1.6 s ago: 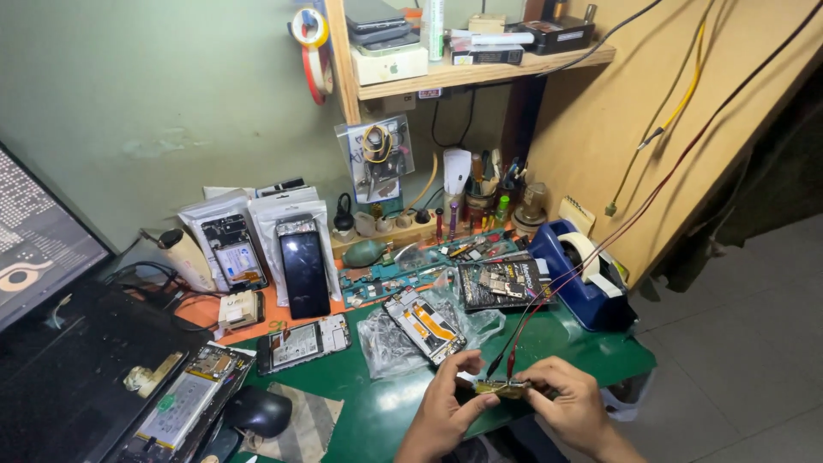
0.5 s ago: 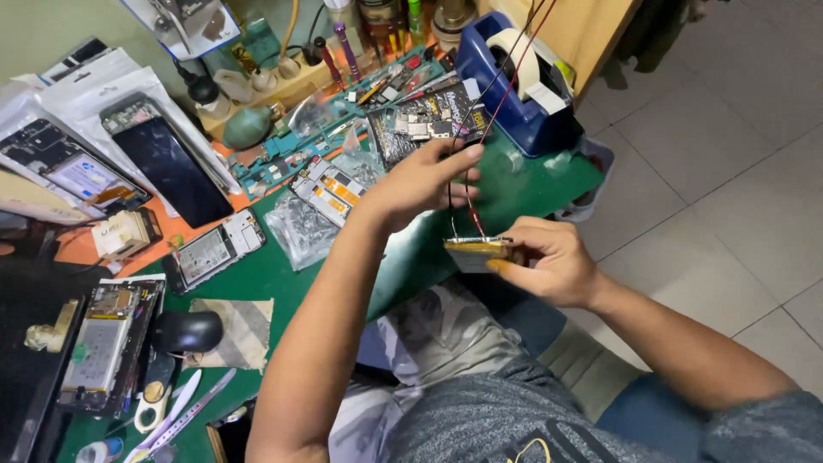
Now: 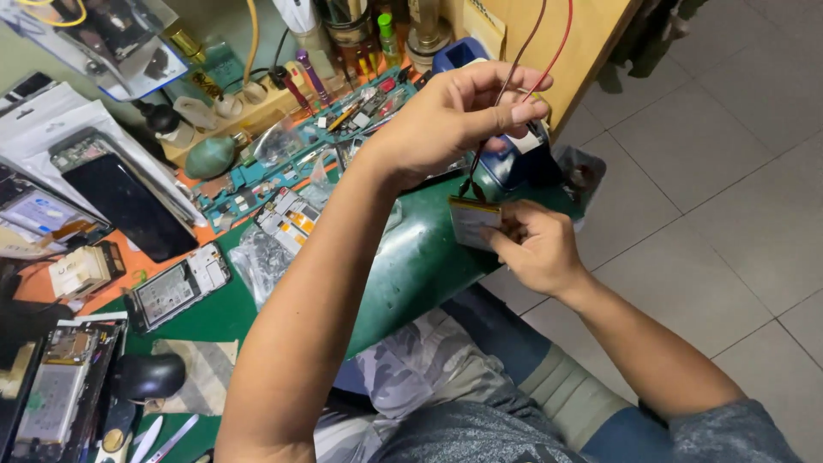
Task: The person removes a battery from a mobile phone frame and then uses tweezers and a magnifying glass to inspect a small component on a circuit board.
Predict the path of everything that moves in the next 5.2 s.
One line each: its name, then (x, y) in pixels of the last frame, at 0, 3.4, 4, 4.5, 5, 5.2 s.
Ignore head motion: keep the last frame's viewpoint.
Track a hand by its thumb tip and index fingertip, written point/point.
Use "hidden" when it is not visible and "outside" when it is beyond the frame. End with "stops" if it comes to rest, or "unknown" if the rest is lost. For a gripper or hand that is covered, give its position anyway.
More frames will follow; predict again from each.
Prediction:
flat silver phone battery: (475, 223) (503, 194) stops
red and black clip leads: (512, 100) (495, 41) (495, 41) (495, 41) (495, 41) hidden
left hand: (537, 113)/(545, 89) (310, 310)/(326, 302) (314, 309)/(329, 301) (305, 319)/(319, 311) (286, 337)/(302, 359) (305, 407)/(301, 433)

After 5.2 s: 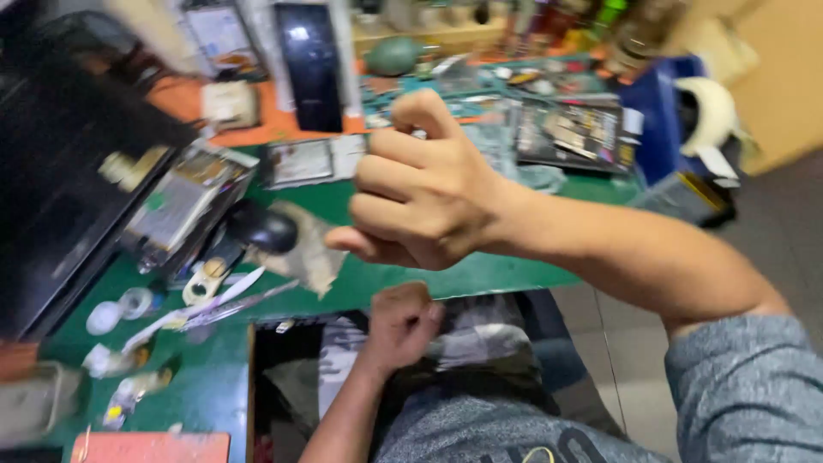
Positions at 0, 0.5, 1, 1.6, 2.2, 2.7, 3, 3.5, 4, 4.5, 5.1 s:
metal tweezers: (244, 304) (244, 304) (244, 304) (279, 259) (227, 387) (245, 387) (256, 404) (240, 301) (313, 210) (296, 212) (299, 206)
black computer mouse: (262, 228) (262, 228) (262, 228) (262, 228) (262, 228) (262, 228) (262, 228) (280, 216) (296, 206) (293, 214) (298, 207)
left hand: (437, 309)/(414, 331) outside outside outside outside outside outside outside outside outside outside
right hand: (330, 245)/(386, 215) (174, 414)/(214, 383) (257, 280)/(254, 263) (304, 250)/(311, 236) (247, 378)/(228, 396) (256, 401)/(237, 393) (260, 410)/(237, 406) (244, 296)/(230, 293) (304, 212)/(290, 195) (301, 217)/(283, 213) (305, 214)/(285, 200)

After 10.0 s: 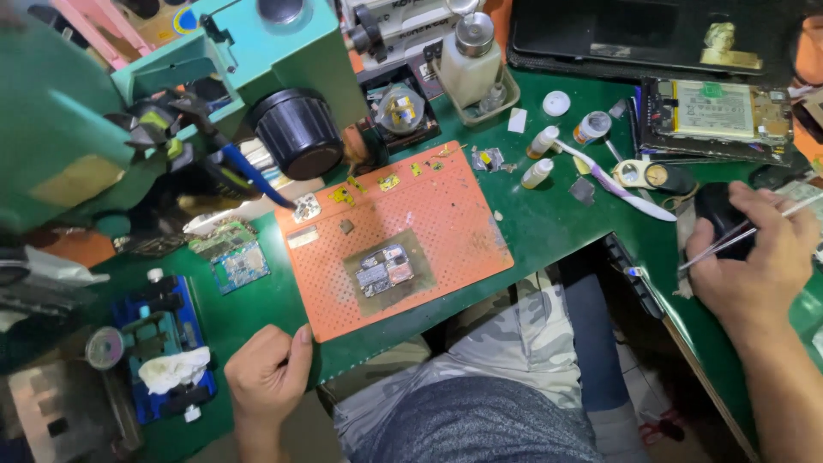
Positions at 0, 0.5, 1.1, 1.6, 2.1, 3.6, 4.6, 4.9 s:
metal tweezers: (748, 231) (584, 283) (484, 268) (481, 263) (524, 246) (417, 352) (469, 309) (565, 261)
tiny black chip: hidden hidden hidden hidden hidden (371, 275) (354, 251) (360, 257)
left hand: (303, 330)/(277, 375) (317, 317)/(293, 361) (377, 261)/(377, 266) (371, 251)/(373, 255) (371, 250)/(372, 225) (281, 228)/(383, 161) (290, 196)/(367, 155) (290, 208)/(379, 161)
right hand: (709, 223)/(740, 199) (577, 295)/(552, 244) (462, 272)/(453, 250) (457, 270)/(452, 250) (503, 241)/(492, 233) (421, 326)/(399, 284) (488, 319)/(470, 273) (549, 257)/(554, 233)

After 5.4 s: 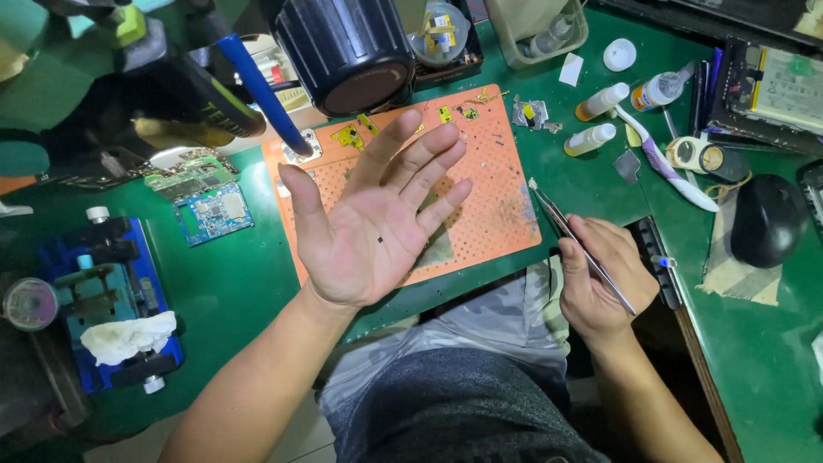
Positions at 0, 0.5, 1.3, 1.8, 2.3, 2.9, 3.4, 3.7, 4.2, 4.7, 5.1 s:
metal tweezers: (583, 251) (506, 317) (467, 325) (480, 315) (461, 323) (460, 331) (560, 316) (630, 256) (723, 257) (598, 202) (595, 217)
tiny black chip: (379, 239) (387, 245) (394, 254) (399, 260) (398, 259) (396, 258) (387, 249) (381, 248) (380, 247) (374, 252) (395, 232)
small cotton wad: (532, 184) (444, 255) (400, 260) (417, 242) (407, 250) (399, 260) (491, 230) (607, 214) stops
left hand: (285, 173)/(413, 122) (280, 178)/(414, 109) (270, 189)/(400, 110) (275, 187)/(406, 109) (278, 186)/(392, 108) (273, 189)/(393, 109) (277, 178)/(376, 111) (269, 180)/(371, 115) (264, 175)/(373, 110) (266, 169)/(369, 120) (323, 126)/(407, 114)
right hand: (567, 241)/(573, 225) (515, 327)/(513, 305) (472, 332)/(468, 314) (482, 325)/(480, 303) (458, 323)/(454, 311) (455, 331)/(453, 320) (555, 319)/(554, 298) (618, 234)/(623, 221) (739, 246)/(719, 232) (600, 206)/(589, 193) (316, 357)/(313, 340)

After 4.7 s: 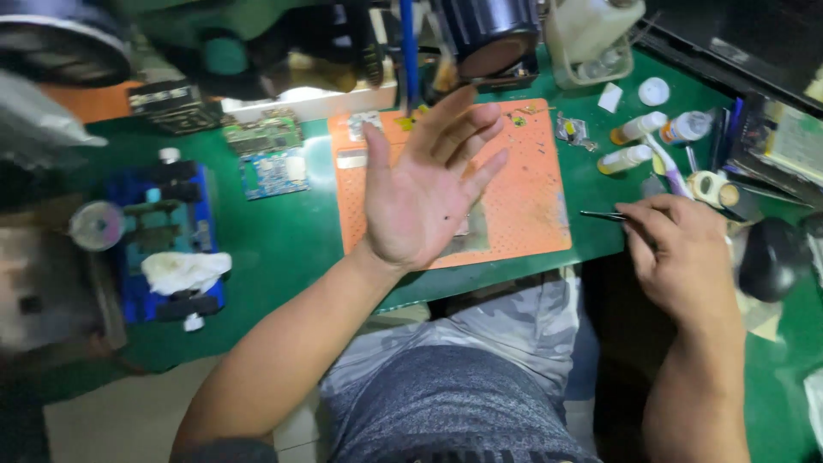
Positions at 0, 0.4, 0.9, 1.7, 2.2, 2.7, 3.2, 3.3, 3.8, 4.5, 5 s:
metal tweezers: (630, 219) (647, 217) stops
tiny black chip: (446, 219) (452, 213) (447, 224) (457, 231) (454, 227) (456, 231) (458, 234) (458, 235) (459, 238) (459, 243) hidden
crumpled white tissue: (185, 271) (185, 271) (183, 338) (526, 281) (515, 261) (475, 235) (481, 247) (487, 246) (483, 253) (509, 282) (489, 274)
left hand: (365, 128)/(468, 97) (407, 105)/(489, 104) (390, 123)/(483, 118) (397, 139)/(496, 123) (395, 141)/(480, 109) (388, 148)/(474, 103) (362, 146)/(464, 96) (361, 147)/(465, 98) (365, 147)/(466, 102) (360, 148)/(468, 101) (377, 155)/(479, 113)
right hand: (630, 223)/(622, 209) (377, 309)/(378, 292) (212, 366)/(257, 353) (504, 287)/(496, 238) (504, 259)/(505, 225) (460, 251)/(456, 228) (476, 248)/(476, 235) (482, 244)/(482, 230) (466, 264)/(461, 243) (475, 257)/(477, 241) (460, 255)/(467, 248)

